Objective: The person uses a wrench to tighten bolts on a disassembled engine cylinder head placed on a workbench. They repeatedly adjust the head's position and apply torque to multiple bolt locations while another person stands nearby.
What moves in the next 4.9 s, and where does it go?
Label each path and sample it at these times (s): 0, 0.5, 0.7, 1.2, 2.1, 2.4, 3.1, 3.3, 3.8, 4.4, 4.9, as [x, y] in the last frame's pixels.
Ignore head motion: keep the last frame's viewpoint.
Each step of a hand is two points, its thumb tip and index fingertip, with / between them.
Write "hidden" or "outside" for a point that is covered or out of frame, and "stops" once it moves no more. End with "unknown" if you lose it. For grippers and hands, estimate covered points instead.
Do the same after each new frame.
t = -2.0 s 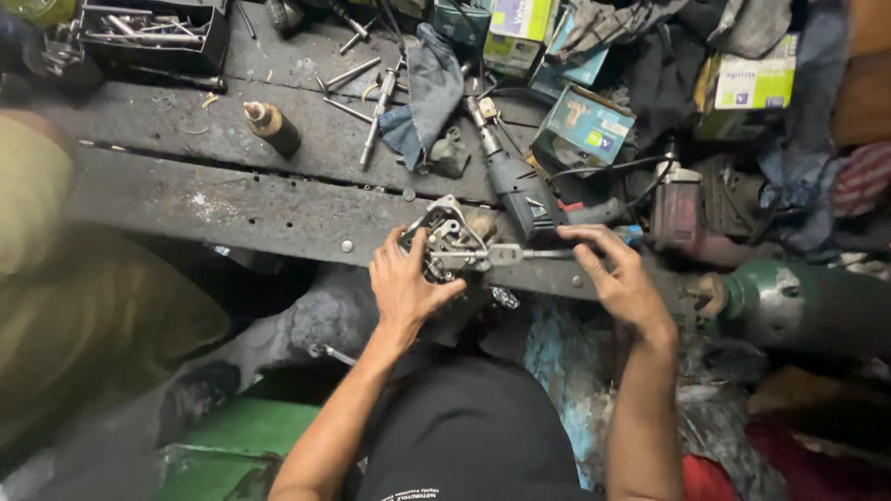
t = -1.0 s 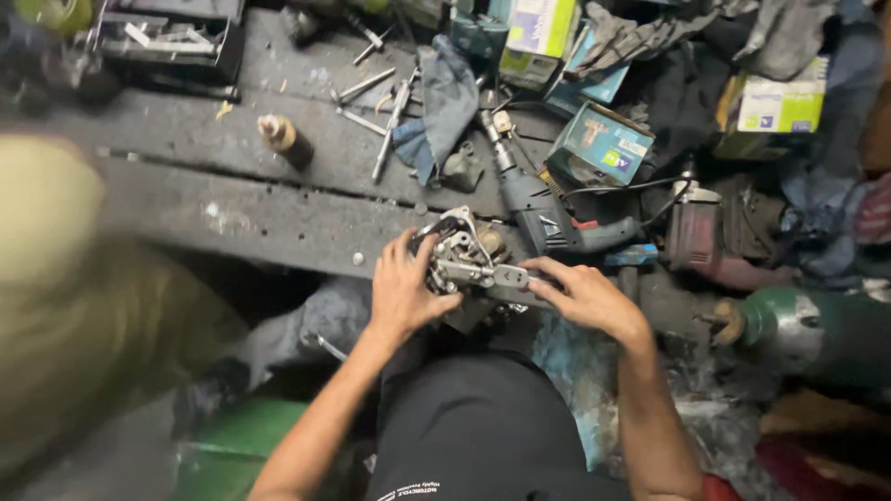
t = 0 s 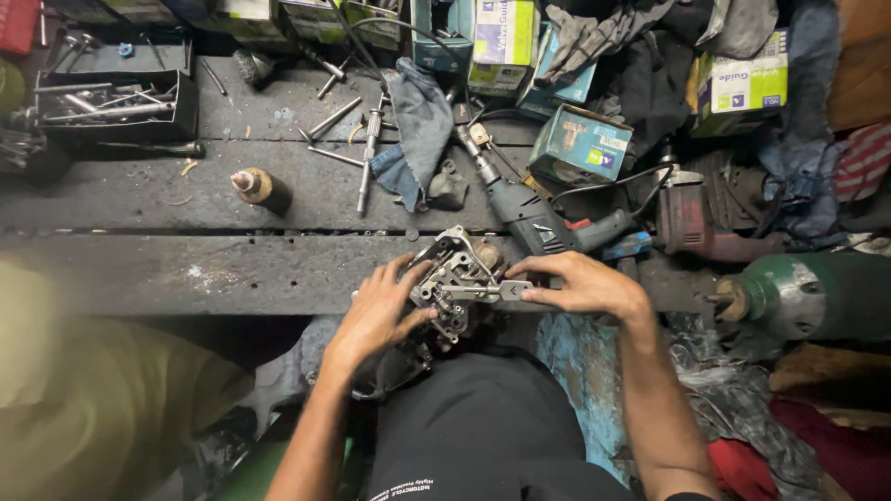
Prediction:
steel tap wrench: [514, 291] [513, 296] [511, 295] [512, 296] [512, 299] [506, 316] [515, 307] [509, 306] [510, 311] [517, 319] [510, 314]
left hand: [436, 317]/[429, 257] [485, 267]/[484, 259] [492, 267]/[482, 261] [485, 266]/[478, 263] [500, 259]/[488, 267] [502, 269]/[489, 274] [464, 325]/[425, 255] [461, 324]/[429, 258] stops
right hand: [523, 298]/[510, 273] [517, 302]/[495, 294] [516, 300]/[496, 293] [517, 300]/[500, 290] [510, 307]/[502, 292] [504, 317]/[506, 309] [501, 322]/[486, 286] [494, 316]/[487, 293] [500, 301]/[521, 304] [533, 328]/[505, 295] [498, 327]/[528, 301]

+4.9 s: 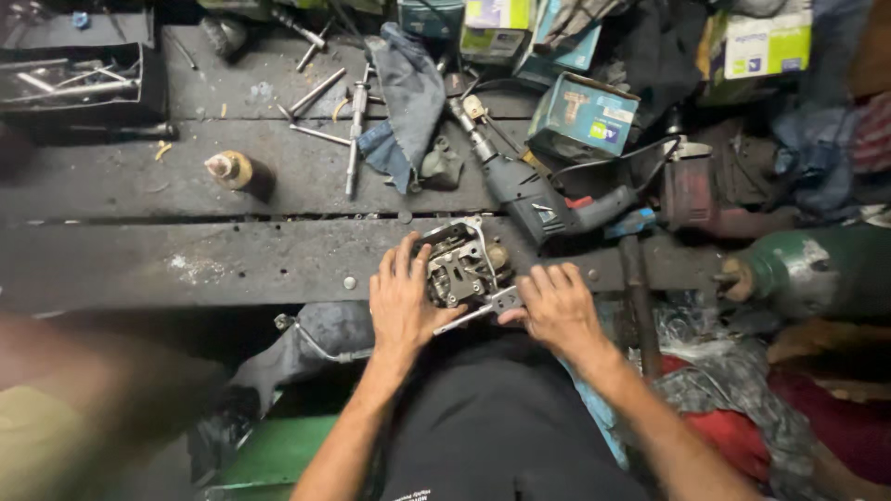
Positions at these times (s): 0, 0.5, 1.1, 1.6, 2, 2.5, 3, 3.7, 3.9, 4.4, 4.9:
steel tap wrench: [507, 299] [507, 282] [496, 282] [503, 270] [521, 281] [520, 269] [515, 275] [512, 263] [518, 270] [527, 277] [513, 271]
left hand: [458, 305]/[425, 241] [463, 301]/[413, 244] [463, 305]/[420, 248] [463, 306]/[420, 251] [469, 303]/[424, 249] [469, 295]/[419, 249] [468, 295]/[419, 250] [471, 292]/[420, 246] stops
right hand: [494, 313]/[526, 286] [490, 288]/[528, 293] [489, 289]/[481, 265] [491, 272]/[492, 257] [533, 283]/[498, 262] [522, 261]/[528, 254] [504, 282]/[531, 247] [503, 266]/[493, 228] [502, 256]/[522, 221] [540, 285]/[500, 261] [501, 280]/[537, 266]

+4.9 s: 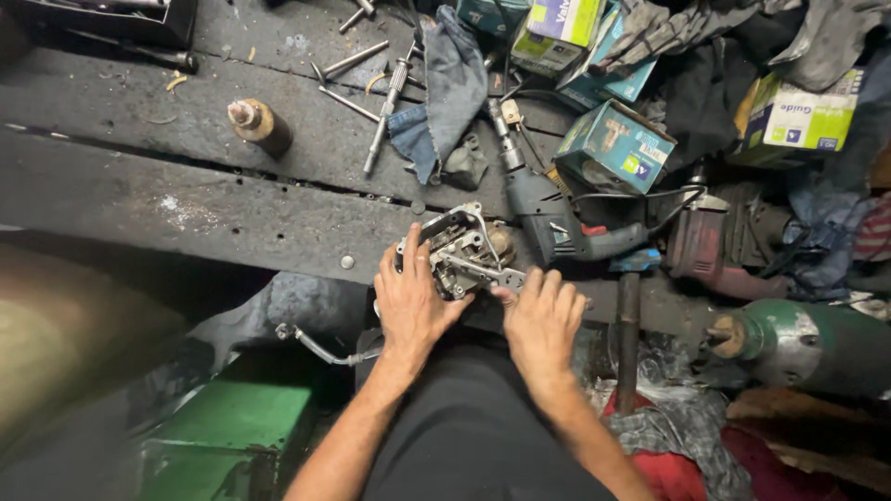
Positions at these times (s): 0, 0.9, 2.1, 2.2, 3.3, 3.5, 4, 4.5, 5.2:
steel tap wrench: [510, 280] [512, 273] [523, 284] [524, 279] [515, 277] [525, 288] [531, 284] [516, 279] [503, 261]
left hand: [467, 296]/[424, 240] [468, 300]/[430, 243] [467, 299]/[427, 242] [467, 297]/[427, 242] [468, 297]/[427, 241] [469, 296]/[429, 240] [468, 295]/[428, 237] [466, 297]/[424, 234] [459, 293]/[442, 219]
right hand: [496, 287]/[534, 280] [497, 263]/[536, 238] [507, 288]/[547, 280] [506, 289]/[543, 282] [497, 273]/[493, 239] [535, 287]/[497, 274] [552, 288]/[512, 266] [500, 288]/[538, 252] [514, 281]/[522, 244]

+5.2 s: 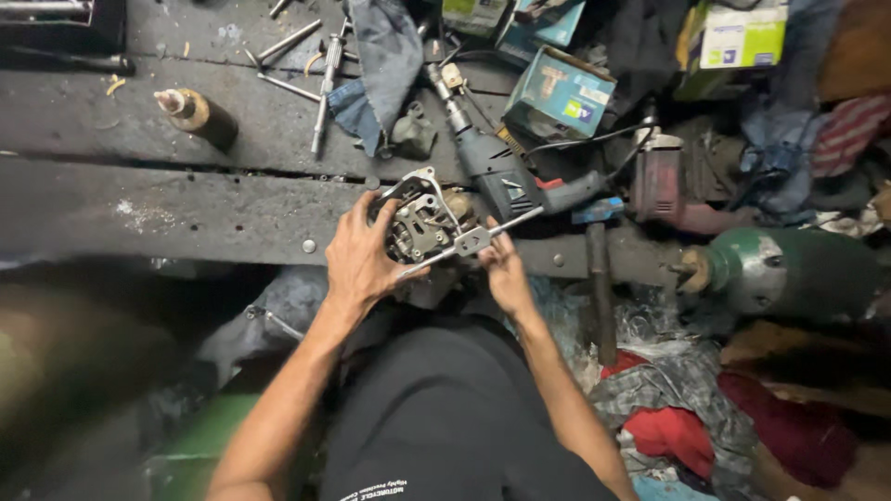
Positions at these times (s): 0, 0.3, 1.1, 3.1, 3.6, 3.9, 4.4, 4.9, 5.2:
metal engine cylinder head: [418, 225] [425, 246] [404, 337] hidden hidden [362, 218] [422, 236] [406, 232] [401, 228]
steel tap wrench: [472, 241] [443, 208] [364, 234] hidden hidden hidden [481, 261] [455, 260] [452, 260]
left hand: [423, 271]/[393, 199] [417, 257]/[376, 196] [371, 304]/[419, 277] [354, 257]/[331, 216] [336, 242]/[326, 209] [368, 244]/[360, 209] [438, 290]/[399, 211] [409, 287]/[394, 205] [405, 279]/[388, 208]
right hand: [486, 258]/[489, 221] [479, 265]/[484, 213] [466, 270]/[434, 256] unknown

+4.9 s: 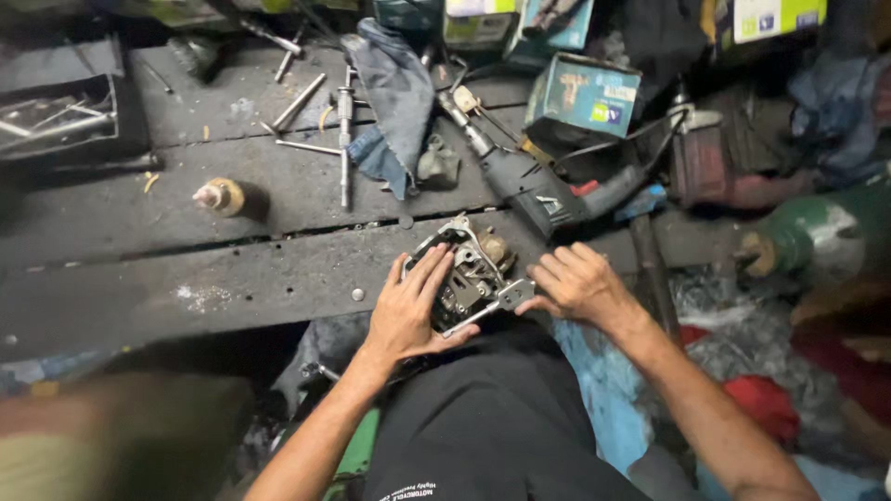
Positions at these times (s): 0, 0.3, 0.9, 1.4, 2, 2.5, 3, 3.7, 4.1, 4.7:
metal engine cylinder head: [462, 276] [456, 273] [451, 284] [456, 292] [453, 283] [450, 281] [449, 281] [450, 280] [450, 273] [444, 269]
steel tap wrench: [515, 294] [512, 293] [506, 317] [505, 321] [512, 305] [512, 293] [524, 309] [521, 292] [516, 285] [514, 277]
left hand: [475, 331]/[446, 251] [469, 323]/[440, 255] [461, 317]/[431, 273] [464, 342]/[427, 275] [473, 330]/[425, 274] [470, 328]/[419, 272] [469, 326]/[423, 273] [472, 319]/[418, 271] [470, 316]/[413, 269] [471, 309]/[407, 269]
right hand: [518, 309]/[539, 272] [512, 308]/[544, 281] [496, 331]/[522, 304] [490, 338]/[475, 302] [498, 316]/[503, 295] [490, 293]/[522, 280] [539, 314]/[489, 303] [540, 295]/[498, 273] [510, 302]/[526, 256] [504, 297]/[541, 264]

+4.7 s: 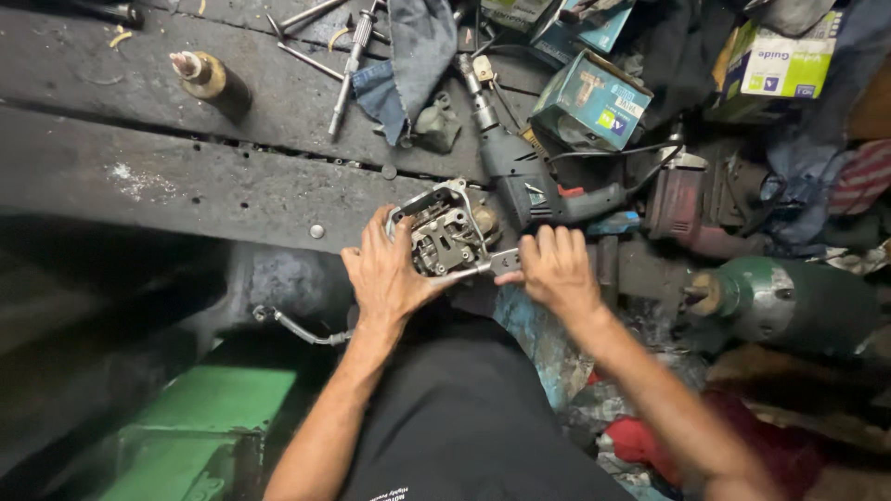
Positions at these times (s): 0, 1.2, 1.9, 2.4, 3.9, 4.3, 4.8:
metal engine cylinder head: [443, 234] [433, 296] [412, 340] [448, 248] [453, 246] stops
steel tap wrench: [505, 262] [488, 262] [433, 272] [514, 283] [506, 272] [513, 280] [524, 278]
left hand: [457, 280]/[408, 223] [418, 289]/[398, 237] [407, 309]/[428, 288] [454, 293]/[423, 224] [460, 285]/[424, 227] [461, 285]/[429, 225] [462, 279]/[431, 220]
right hand: [491, 278]/[534, 256] [537, 270]/[531, 247] [446, 249]/[442, 246] [542, 312]/[536, 288] [483, 265]/[483, 270] [538, 295]/[496, 277] [543, 286]/[508, 257]

